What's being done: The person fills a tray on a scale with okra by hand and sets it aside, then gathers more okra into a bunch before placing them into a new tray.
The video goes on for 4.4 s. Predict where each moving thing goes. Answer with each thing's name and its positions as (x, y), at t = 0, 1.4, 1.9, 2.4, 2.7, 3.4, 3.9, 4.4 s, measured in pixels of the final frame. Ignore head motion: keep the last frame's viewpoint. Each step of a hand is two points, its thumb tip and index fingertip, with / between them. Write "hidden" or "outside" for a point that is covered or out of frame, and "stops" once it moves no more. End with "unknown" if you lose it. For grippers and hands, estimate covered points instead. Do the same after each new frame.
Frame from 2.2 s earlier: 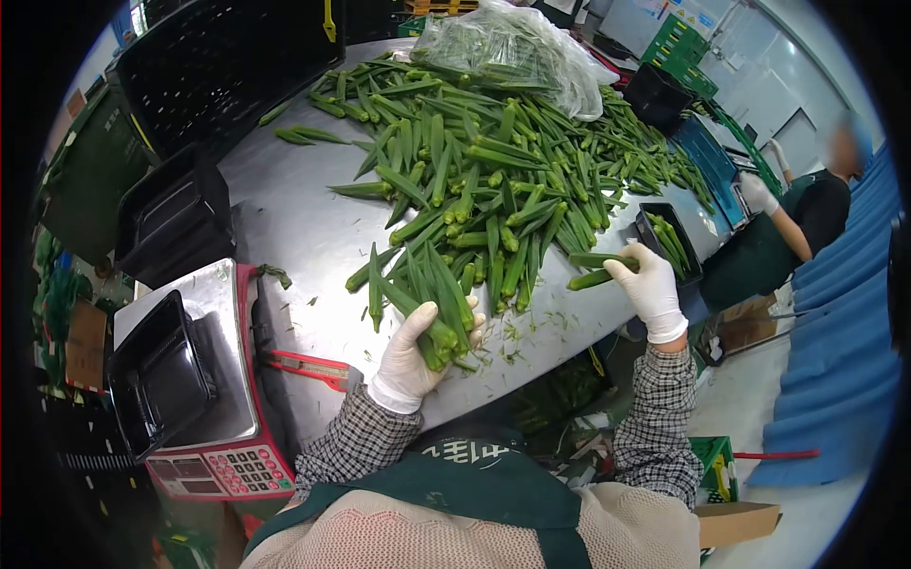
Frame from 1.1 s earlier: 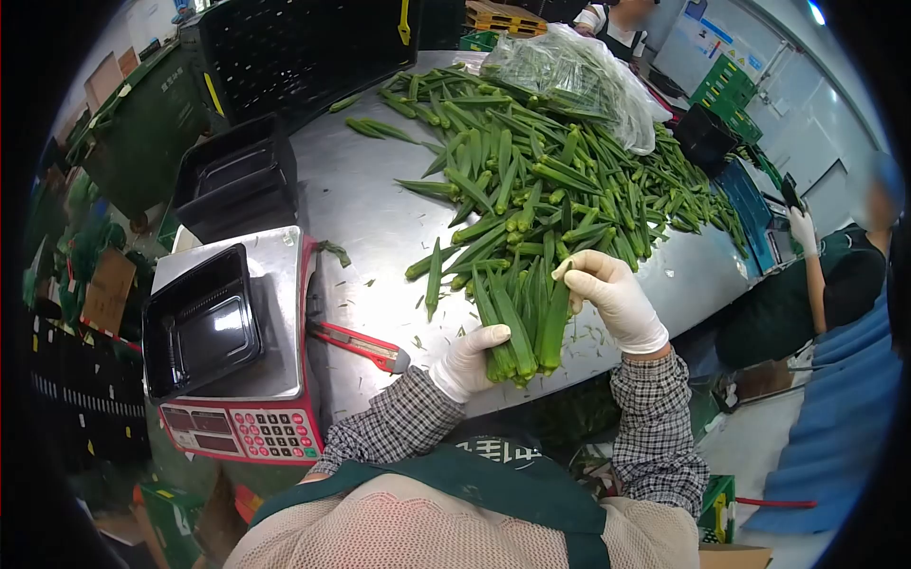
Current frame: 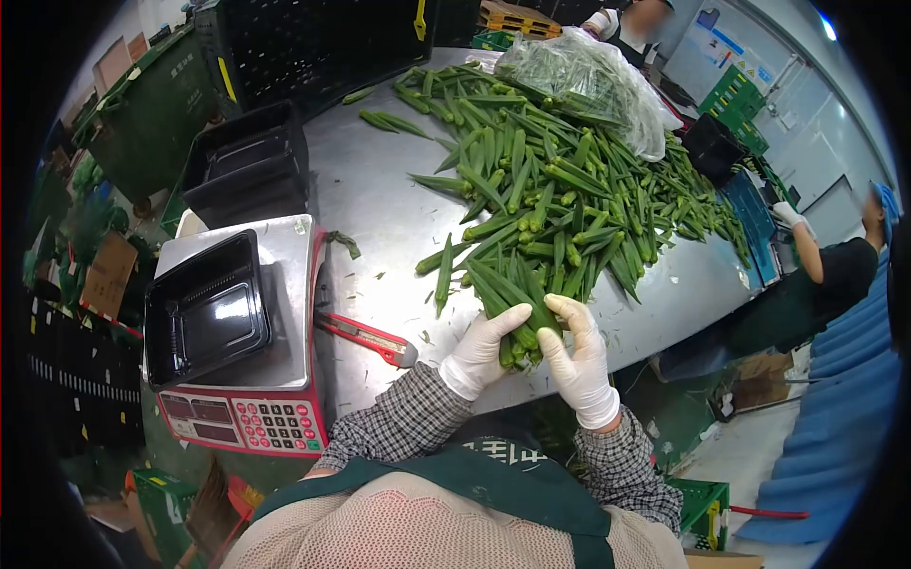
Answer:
bunch of okra: (512, 306) (480, 324) (206, 406) (207, 309) stops
bunch of okra: hidden hidden hidden hidden hidden (575, 310) (520, 300) (524, 304)
okra pod: hidden hidden hidden hidden hidden hidden (574, 249) (625, 297)
left hand: (522, 305)/(536, 293) (446, 332)/(524, 305) (218, 528)/(206, 390) (194, 328)/(173, 244) (481, 435)/(487, 380) (551, 321)/(559, 316) (519, 304)/(534, 301) (521, 307)/(535, 304)
right hand: (542, 333)/(551, 303) (673, 408)/(671, 397) (607, 349)/(604, 328) (595, 316)/(600, 305) (563, 291)/(588, 265) (590, 343)/(582, 318) (580, 265)/(587, 257) (639, 323)/(646, 306)

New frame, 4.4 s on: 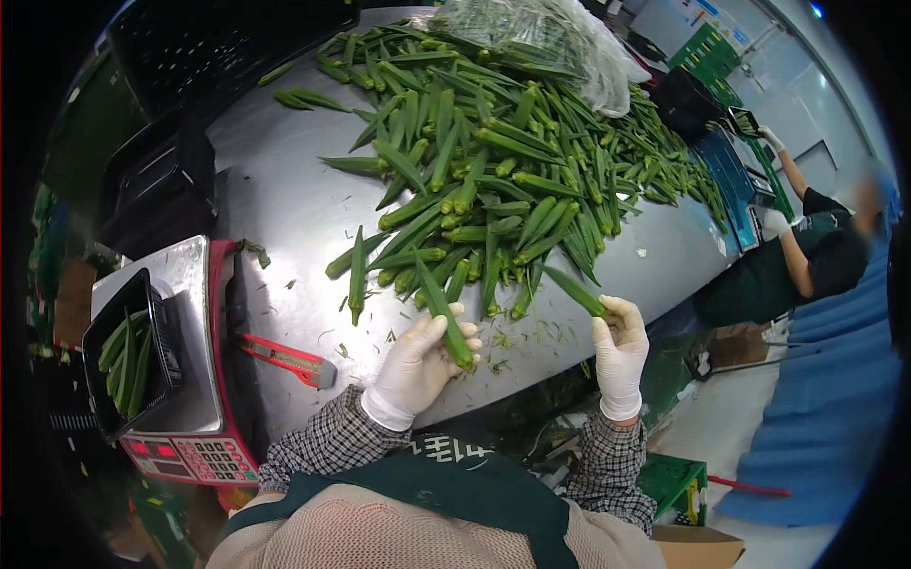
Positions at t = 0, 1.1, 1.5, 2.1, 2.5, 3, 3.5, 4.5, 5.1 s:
bunch of okra: (443, 313) (431, 324) (421, 321) (440, 333) (475, 344) (462, 335) (422, 314) (418, 319) (428, 321)
left hand: (438, 319)/(458, 310) (452, 330)/(466, 325) (439, 325)/(455, 318) (460, 339)/(483, 328) (471, 349)/(509, 353) (465, 339)/(498, 333) (431, 319)/(448, 297) (428, 324)/(443, 296) (428, 327)/(459, 300)
right hand: (593, 323)/(602, 303) (629, 329)/(630, 326) (605, 273)/(608, 272) (618, 266)/(610, 283) (516, 267)/(516, 285) (492, 268)/(489, 276) (450, 375)/(457, 358) (455, 364)/(455, 358) (583, 385)/(586, 384)

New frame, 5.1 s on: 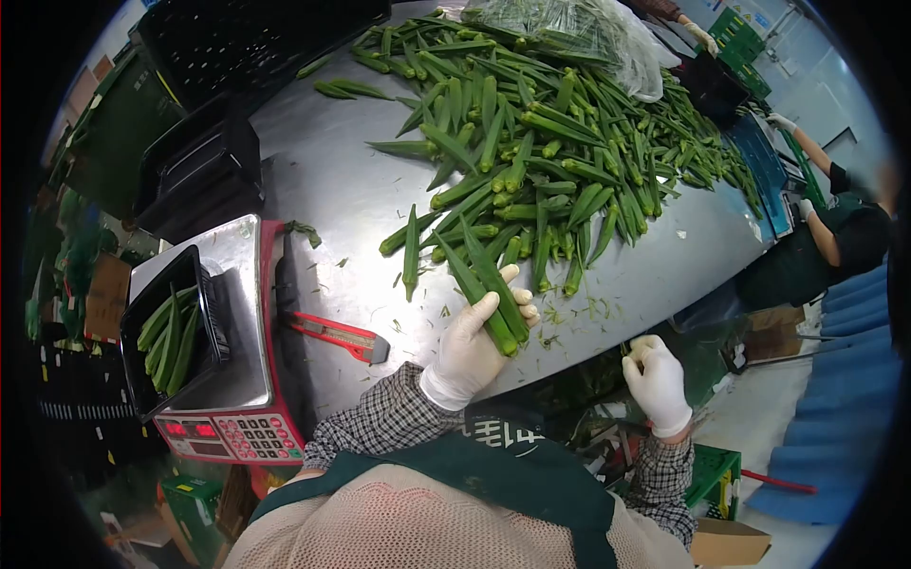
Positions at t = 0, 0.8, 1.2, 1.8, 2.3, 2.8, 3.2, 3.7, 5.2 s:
bunch of okra: (485, 292) (479, 293) (493, 299) (494, 297) (505, 307) (505, 303) (494, 294) (499, 299) (137, 364)
left hand: (487, 296)/(515, 271) (478, 296)/(499, 270) (493, 299)/(514, 284) (499, 298)/(517, 287) (506, 302)/(532, 299) (524, 332)/(538, 301) (509, 305)/(527, 288) (494, 292)/(531, 289) (150, 384)/(138, 335)
right hand: (631, 361)/(634, 359) (605, 323)/(615, 287) (659, 329)/(660, 321) (641, 236)/(646, 231) (688, 254)/(676, 260) (595, 164)/(590, 154) (584, 143)/(581, 115) (622, 168)/(600, 166) (526, 307)/(509, 290)

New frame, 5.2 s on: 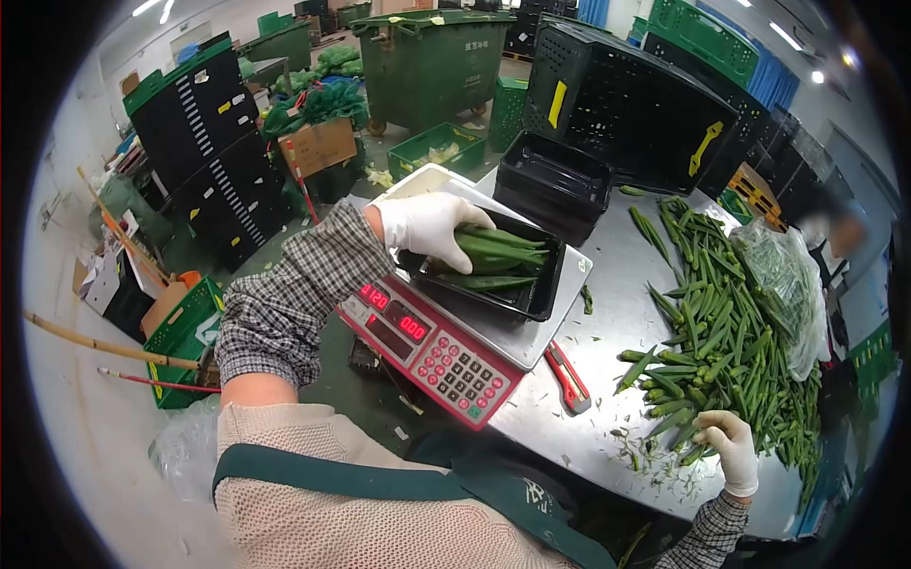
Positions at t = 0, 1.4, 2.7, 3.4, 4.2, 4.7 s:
black plastic tray: (484, 266) (484, 266) (770, 499) stops
black plastic tray: (555, 176) (555, 176) (556, 179) (526, 211) (532, 259) (526, 263)
bunch of okra: (481, 275) (481, 275) (769, 501) stops
bunch of okra: (495, 249) (481, 243) (773, 498) stops
pair of okra pods: hidden (433, 132) (561, 183) (517, 239) (523, 268) (523, 268)
left hand: (465, 264)/(486, 231) (431, 166)/(436, 147) (551, 183)/(561, 175) (519, 247)/(535, 233) (558, 299)/(584, 263) (591, 396)/(616, 367)
right hand: (710, 431)/(703, 421) (589, 307)/(586, 326) (757, 529)/(748, 529) (759, 510)/(757, 505) (764, 346)/(767, 351) (794, 348)/(790, 350)

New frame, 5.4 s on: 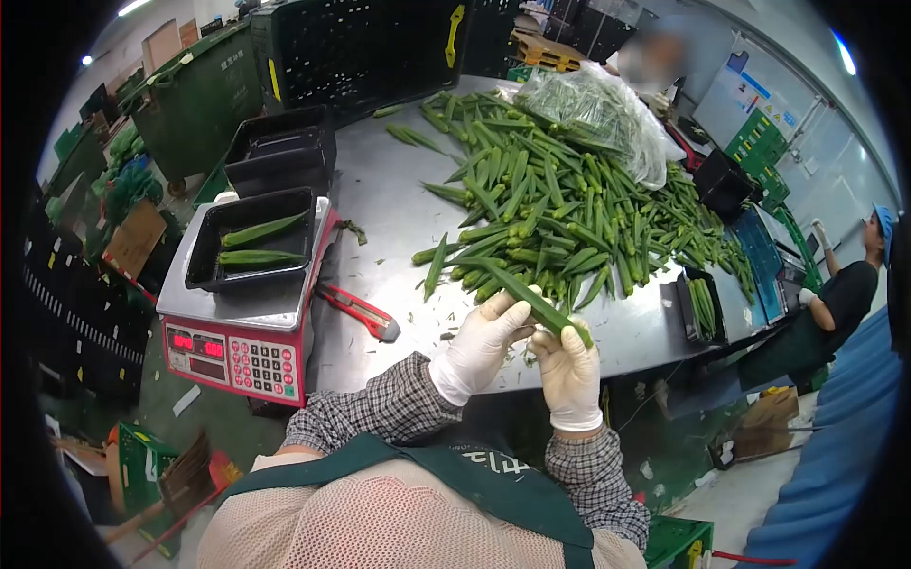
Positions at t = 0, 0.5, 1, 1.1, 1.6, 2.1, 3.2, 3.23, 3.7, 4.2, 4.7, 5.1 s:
bunch of okra: hidden hidden hidden hidden hidden hidden (483, 288) (483, 289) (488, 284) (476, 274) (468, 275) (467, 272)
okra pod: (534, 300) (531, 321) (527, 317) (528, 314) hidden hidden hidden hidden hidden hidden hidden hidden
left hand: (523, 306)/(536, 293) (534, 333)/(536, 310) (514, 305)/(535, 312) (511, 302)/(536, 314) (491, 271)/(512, 276) (480, 278)/(502, 284) (489, 277)/(511, 281) (490, 275)/(513, 278) (498, 281)/(511, 280) (483, 265)/(496, 268) (459, 255)/(489, 261) (457, 252)/(489, 257)
right hand: (570, 331)/(568, 319) (546, 351)/(547, 345) (545, 346)/(536, 332) (554, 348)/(545, 338) (639, 344)/(641, 333) (556, 195)/(560, 182) (582, 234)/(578, 215) (572, 239)/(565, 219) (566, 215)/(579, 206) (525, 265)/(516, 254) (527, 243)/(517, 251) (533, 251)/(517, 259)

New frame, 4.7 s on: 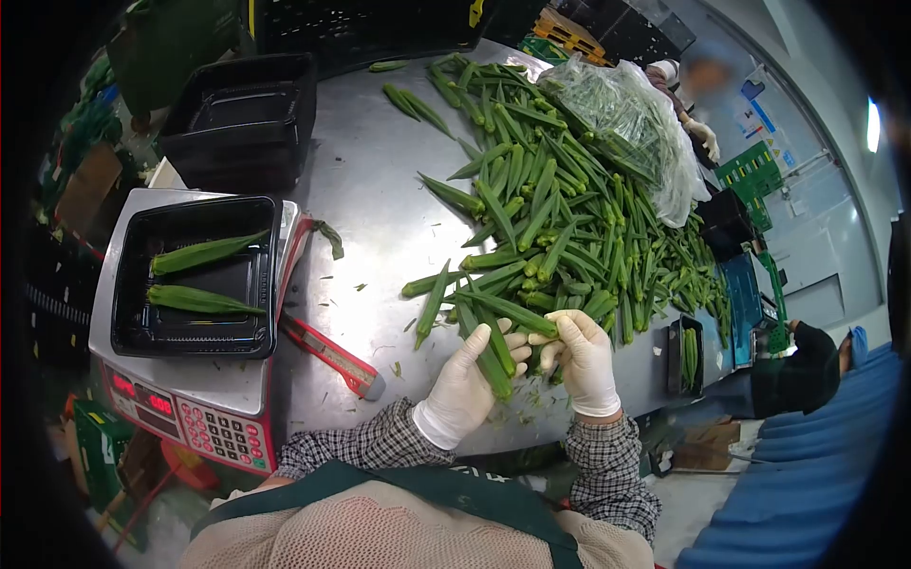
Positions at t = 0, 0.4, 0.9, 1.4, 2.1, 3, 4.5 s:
bunch of okra: (485, 346) (485, 346) (489, 350) (490, 351) (491, 350) (513, 372) (523, 366)
left hand: (480, 325)/(510, 325) (480, 324)/(513, 324) (501, 348)/(512, 339) (500, 351)/(513, 336) (499, 350)/(514, 336) (520, 367)/(538, 362) (521, 372)/(541, 376)
right hand: (563, 317)/(547, 319) (569, 330)/(546, 333) (578, 266)/(584, 253) (619, 282)/(629, 259) (622, 284)/(625, 270) (616, 382)/(598, 356) (552, 401)/(545, 393)

